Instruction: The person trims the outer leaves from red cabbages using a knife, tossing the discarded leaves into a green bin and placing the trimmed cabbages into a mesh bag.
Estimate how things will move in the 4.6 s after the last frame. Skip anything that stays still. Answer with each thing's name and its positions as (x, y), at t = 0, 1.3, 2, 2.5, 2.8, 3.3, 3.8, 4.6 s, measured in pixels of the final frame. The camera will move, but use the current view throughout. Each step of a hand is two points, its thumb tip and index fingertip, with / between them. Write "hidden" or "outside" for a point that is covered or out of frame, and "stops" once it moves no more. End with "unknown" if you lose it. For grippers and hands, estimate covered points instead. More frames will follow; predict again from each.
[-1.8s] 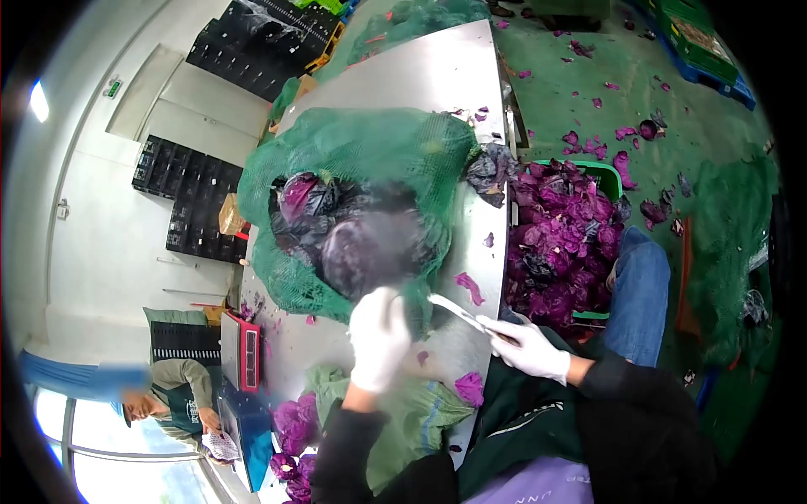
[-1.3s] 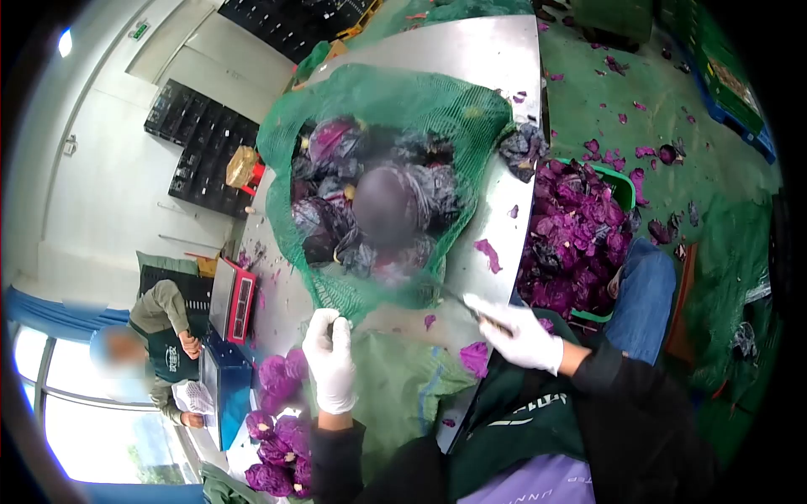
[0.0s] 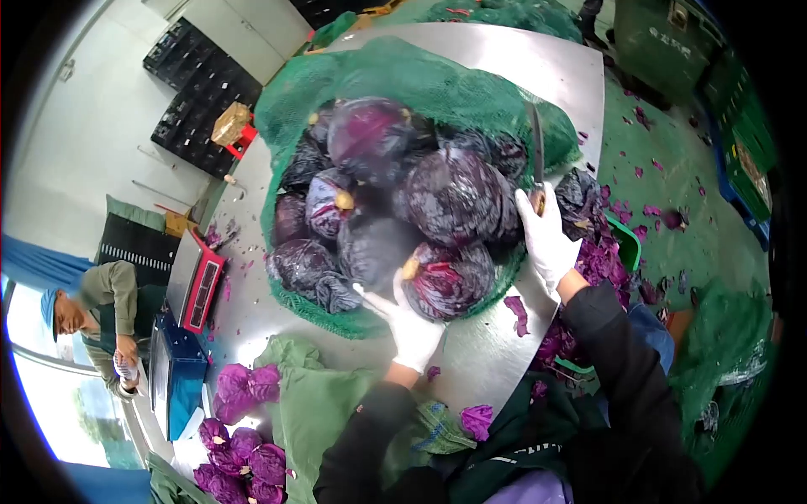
knife: (537, 157) (590, 288) (577, 327) (597, 300) (631, 298) (560, 351) (553, 343) (563, 306)
red cabbage: (456, 198) (446, 143) (541, 346) (536, 345) (526, 346) (537, 342) (530, 341) (539, 352)
left hand: (453, 305)/(396, 263) (462, 132)/(425, 107) (497, 331)/(522, 332) (529, 340)/(510, 304) (517, 340)/(500, 305) (529, 344)/(509, 304) (530, 336)/(507, 299) (529, 373)/(522, 317)
right hand: (521, 192)/(530, 193) (570, 327)/(566, 313) (559, 378)/(572, 330) (594, 317)/(601, 294) (622, 306)/(625, 304) (563, 369)/(571, 360) (559, 355)/(562, 343) (568, 332)/(564, 298)

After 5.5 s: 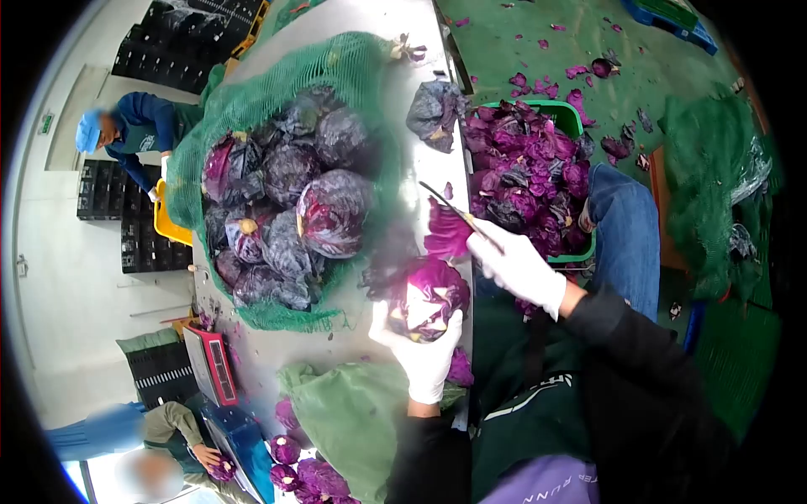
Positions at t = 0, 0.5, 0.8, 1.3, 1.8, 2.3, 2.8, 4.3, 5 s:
knife: (462, 217) (498, 203) (424, 250) (449, 271) (456, 216) (425, 264) (427, 270) (447, 263) (468, 218)
red cabbage: (426, 299) (408, 299) (426, 291) (423, 297) (428, 303) (425, 307) (397, 305) (437, 304) (424, 307)
pile of loose cabbage leaves: hidden hidden hidden hidden (435, 236) (384, 253) (384, 253) (384, 253) (432, 242)
left hand: (460, 314)/(384, 297) (440, 311)/(368, 306) (444, 350)/(390, 306) (467, 310)/(391, 273) (467, 322)/(392, 295) (453, 332)/(405, 284) (426, 315)/(358, 308) (469, 334)/(411, 275) (449, 349)/(391, 278)
right hand: (469, 248)/(464, 227) (491, 247)/(494, 238) (435, 285)/(429, 250) (471, 291)/(456, 252) (474, 229)/(467, 225) (446, 298)/(438, 257) (445, 283)/(429, 253) (449, 285)/(439, 252) (463, 236)/(464, 227)

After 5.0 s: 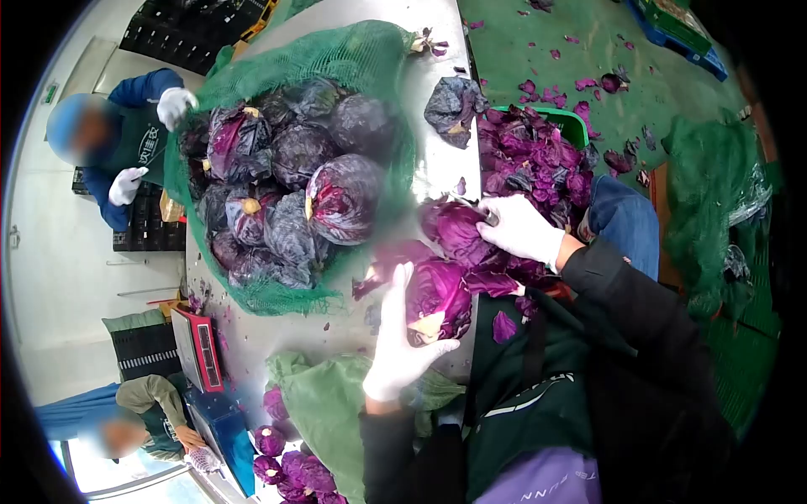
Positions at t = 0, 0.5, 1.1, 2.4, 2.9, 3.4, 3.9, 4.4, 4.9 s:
knife: (482, 214) (445, 258) (484, 228) (472, 224) (497, 257) (434, 223) (438, 253) stops
red cabbage: (435, 300) (429, 301) (458, 291) (444, 305) (435, 302) (433, 310) (410, 322) (450, 286) (432, 283)
left hand: (457, 344)/(403, 267) (454, 336)/(390, 279) (485, 315)/(429, 265) (477, 320)/(409, 293) (473, 315)/(395, 294) (468, 327)/(394, 307) (438, 331)/(370, 309) (459, 316)/(410, 250) (463, 292)/(396, 264)
right hand: (477, 231)/(477, 223) (455, 305)/(454, 268) (475, 254)/(478, 241) (476, 241)/(470, 220) (496, 280)/(484, 244) (436, 276)/(441, 228) (450, 268)/(437, 241) (481, 238)/(477, 176) (468, 271)/(463, 256)

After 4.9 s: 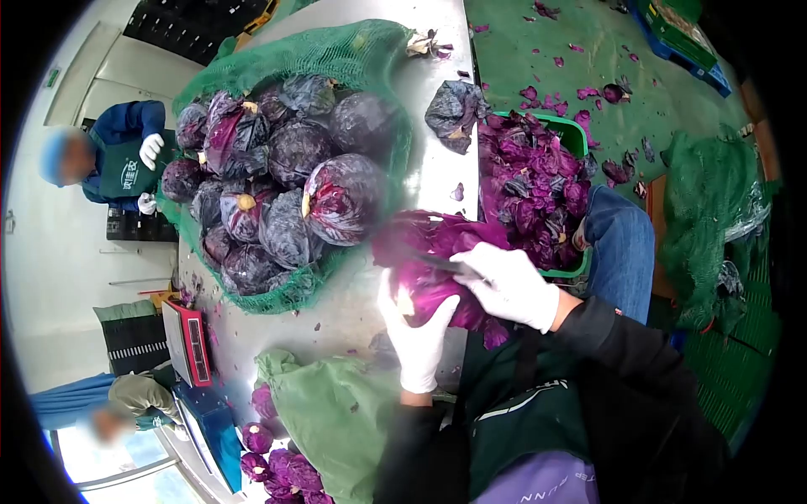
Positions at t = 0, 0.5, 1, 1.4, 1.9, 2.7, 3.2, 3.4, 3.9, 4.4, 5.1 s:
knife: (435, 262) (457, 247) (471, 235) (465, 243) (475, 191) (462, 261) (453, 258) (482, 177) (462, 243) (483, 246) (436, 284)
red cabbage: (426, 290) (454, 282) (467, 284) (449, 292) (466, 295) (438, 296) (419, 311) (419, 314) (459, 311) (427, 302) (396, 329)
pile of loose cabbage leaves: (435, 237) (435, 237) (435, 237) (435, 237) (435, 237) (435, 237) (435, 237) (473, 200) hidden hidden hidden
left hand: (456, 300)/(391, 269) (485, 295)/(418, 252) (490, 301)/(433, 258) (480, 314)/(416, 270) (488, 316)/(432, 271) (470, 323)/(402, 279) (434, 324)/(386, 292) (432, 336)/(385, 294) (485, 345)/(418, 276) (445, 337)/(382, 275) (337, 340)/(387, 293)
right hand: (463, 279)/(458, 264) (497, 270)/(490, 221) (498, 248)/(490, 223) (484, 271)/(486, 206) (488, 209)/(491, 201) (459, 305)/(445, 253) (465, 285)/(463, 268) (489, 221)/(488, 200) (457, 248)/(467, 239) (478, 256)/(472, 244) (438, 349)/(414, 288)

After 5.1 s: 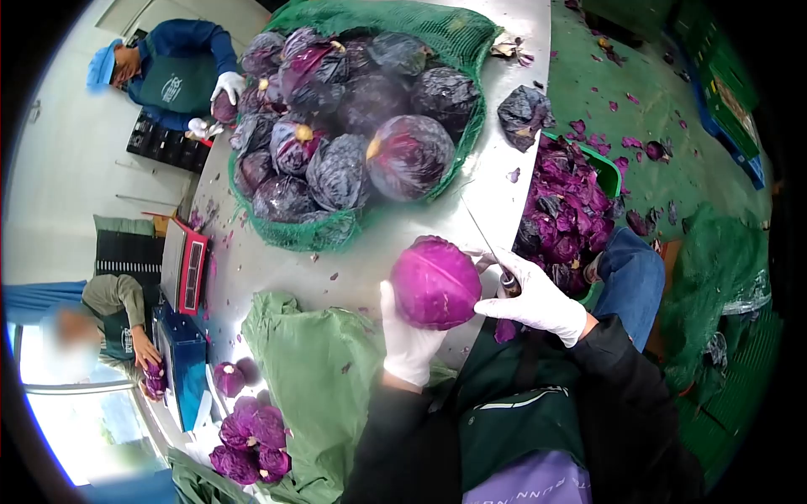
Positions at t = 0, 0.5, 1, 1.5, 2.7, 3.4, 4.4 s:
knife: (489, 249) (484, 248) (489, 276) (478, 254) (470, 269) (481, 270) (499, 205)
red cabbage: (436, 285) (460, 283) (478, 283) (483, 279) (468, 286) (421, 304) (469, 308)
left hand: (375, 281)/(430, 252) (463, 300)/(429, 266) (496, 306)/(456, 257) (501, 300)/(466, 254) (487, 304)/(441, 270) (420, 306)/(402, 286) (456, 343)/(441, 270)
right hand: (476, 312)/(465, 250) (488, 276)/(484, 253) (508, 300)/(511, 251) (502, 275)/(499, 246) (501, 287)/(500, 264) (475, 285)/(479, 258) (519, 228)/(521, 223)

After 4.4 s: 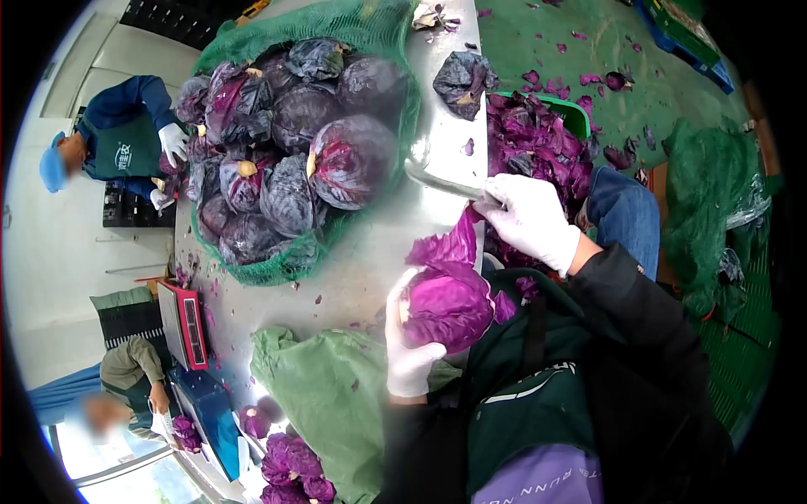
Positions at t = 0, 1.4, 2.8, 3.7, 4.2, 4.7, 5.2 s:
knife: (454, 186) (461, 185) (448, 235) (493, 219) (452, 245) (456, 265) (444, 267)
red cabbage: (446, 306) (403, 306) (431, 293) (410, 284) (418, 294) (305, 337) (283, 449)
left hand: (437, 349)/(409, 272) (354, 309)/(404, 270) (440, 327)/(386, 265) (397, 302)/(380, 267) (391, 302)/(409, 263) (271, 355)/(298, 319) (266, 395)/(238, 391)
right hand: (482, 204)/(483, 198) (444, 237)/(448, 220) (449, 304)/(444, 245) (465, 284)/(465, 271) (455, 270)/(449, 260) (455, 277)/(455, 277) (450, 293)/(447, 287)

